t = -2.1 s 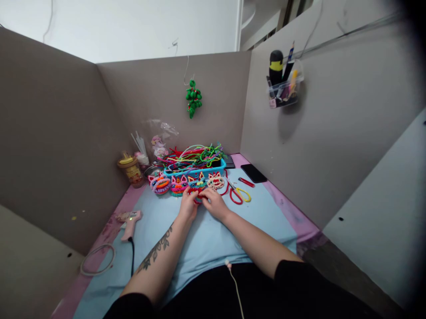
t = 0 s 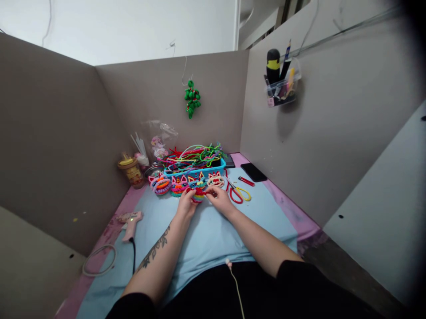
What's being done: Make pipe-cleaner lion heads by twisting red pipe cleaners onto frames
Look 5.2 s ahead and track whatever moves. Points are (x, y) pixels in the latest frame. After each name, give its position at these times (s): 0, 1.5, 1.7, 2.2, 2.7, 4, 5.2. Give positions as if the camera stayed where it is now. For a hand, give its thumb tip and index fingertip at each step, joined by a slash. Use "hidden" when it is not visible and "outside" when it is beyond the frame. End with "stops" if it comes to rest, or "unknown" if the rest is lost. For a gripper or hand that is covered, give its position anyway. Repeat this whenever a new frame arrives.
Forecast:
striped multicolor pipe-cleaner dome: (198, 197) (198, 187) (200, 189) (200, 187) (201, 188) (201, 191) (203, 194)
red twisted pipe-cleaner strip: (200, 192) (202, 199) (203, 202) (208, 196) (209, 192) (204, 194) (205, 197)
left hand: (197, 190)/(194, 189) (196, 194)/(192, 187) (197, 196)/(193, 188) (198, 192)/(196, 182) (204, 200)/(206, 186) (205, 197)/(204, 192) (206, 199)/(206, 190)
right hand: (208, 195)/(206, 193) (209, 191)/(208, 189) (208, 194)/(206, 193) (215, 187)/(213, 187) (209, 194)/(208, 192) (207, 198)/(205, 199) (209, 193)/(207, 195)

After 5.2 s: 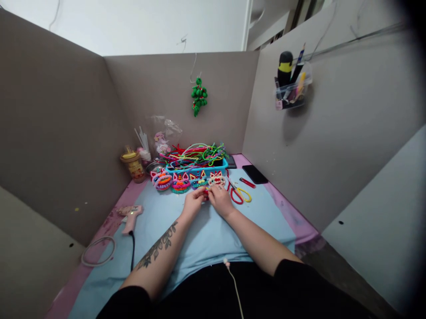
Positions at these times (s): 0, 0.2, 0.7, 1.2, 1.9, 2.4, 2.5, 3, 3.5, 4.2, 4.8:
striped multicolor pipe-cleaner dome: (204, 192) (204, 192) (205, 191) (205, 189) (198, 189) (197, 196) (197, 196) (196, 194) hidden hidden (195, 196)
red twisted pipe-cleaner strip: (206, 195) (206, 195) (207, 196) (207, 195) (205, 186) (218, 194) (218, 194) (216, 195) (210, 193) (210, 194) (200, 183)
left hand: (207, 197)/(207, 188) (208, 196)/(206, 187) (207, 195)/(207, 189) (207, 192)/(205, 187) (194, 185)/(193, 184) (189, 189)/(191, 187) (193, 190)/(193, 183) (200, 198)/(198, 185) (206, 197)/(209, 190) (206, 195)/(207, 194) (190, 185)/(188, 182)
right hand: (210, 191)/(208, 193) (209, 190)/(208, 190) (210, 189)/(210, 190) (216, 186)/(212, 181) (212, 185)/(207, 183) (220, 183)/(216, 182) (225, 182)/(221, 181) (216, 194)/(216, 195) (210, 193)/(209, 196) (209, 195)/(209, 195) (214, 190)/(214, 181)

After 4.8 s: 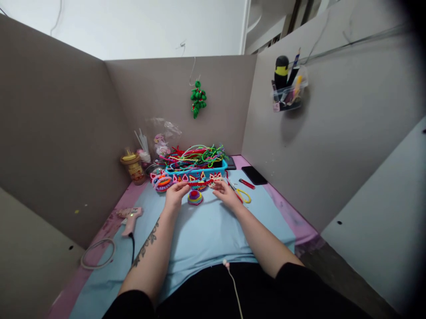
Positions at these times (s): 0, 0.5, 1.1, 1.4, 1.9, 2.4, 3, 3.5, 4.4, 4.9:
red twisted pipe-cleaner strip: (200, 184) (205, 192) (205, 189) (204, 194) (207, 190) (208, 193) (207, 196) stops
left hand: (190, 187)/(188, 183) (195, 192)/(193, 188) (194, 190)/(191, 188) (192, 189)/(190, 183) (205, 199)/(205, 190) (206, 199)/(207, 193) (205, 197)/(207, 199) (205, 198)/(203, 207) (204, 199)/(205, 196) (204, 200)/(205, 196)
right hand: (214, 192)/(214, 183) (216, 186)/(214, 186) (216, 189)/(217, 187) (216, 189)/(218, 186) (212, 192)/(215, 188) (209, 195)/(208, 192) (208, 198)/(203, 195) (206, 201)/(202, 200) (209, 196)/(207, 195) (209, 196)/(207, 195)

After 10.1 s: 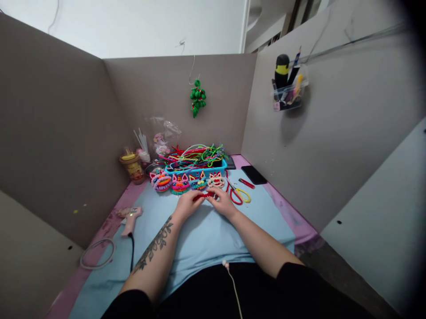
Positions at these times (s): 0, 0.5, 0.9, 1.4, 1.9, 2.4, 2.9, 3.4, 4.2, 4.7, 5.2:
long red pipe cleaner: (227, 186) (227, 186) (227, 186) (227, 186) (227, 186) (227, 186) (227, 186) (227, 186) (227, 186) (221, 182) (211, 182)
right hand: (208, 197)/(206, 192) (209, 195)/(206, 193) (211, 193)/(209, 192) (210, 194)/(208, 191) (209, 194)/(208, 193) (208, 196)/(206, 196) (208, 195)/(207, 193) (233, 183)/(233, 182) (237, 185)/(234, 183) (219, 186)/(217, 186) (206, 198)/(203, 197)

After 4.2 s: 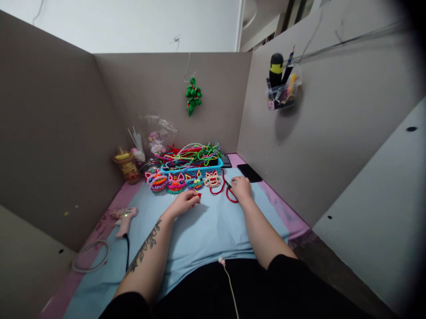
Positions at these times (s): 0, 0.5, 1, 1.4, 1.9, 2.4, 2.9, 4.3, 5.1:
red twisted pipe-cleaner strip: (199, 195) (197, 191) (198, 191) (199, 192) (198, 193) (197, 195) (189, 202) (191, 208) (190, 209)
long red pipe cleaner: (222, 188) (216, 181) (207, 180) (208, 180) (209, 179) (209, 180) (213, 183) (215, 176) (197, 178)
left hand: (200, 197)/(201, 200) (198, 193)/(199, 193) (200, 195)/(199, 194) (201, 197)/(201, 195) (201, 197)/(203, 195) (198, 198)/(201, 194) (198, 191)/(197, 190) (201, 193)/(202, 192) (203, 194)/(205, 195)
right hand: (233, 184)/(230, 182) (215, 185)/(214, 185) (203, 197)/(199, 196) (204, 195)/(199, 193) (204, 196)/(201, 196) (204, 196)/(202, 198) (206, 193)/(202, 191) stops

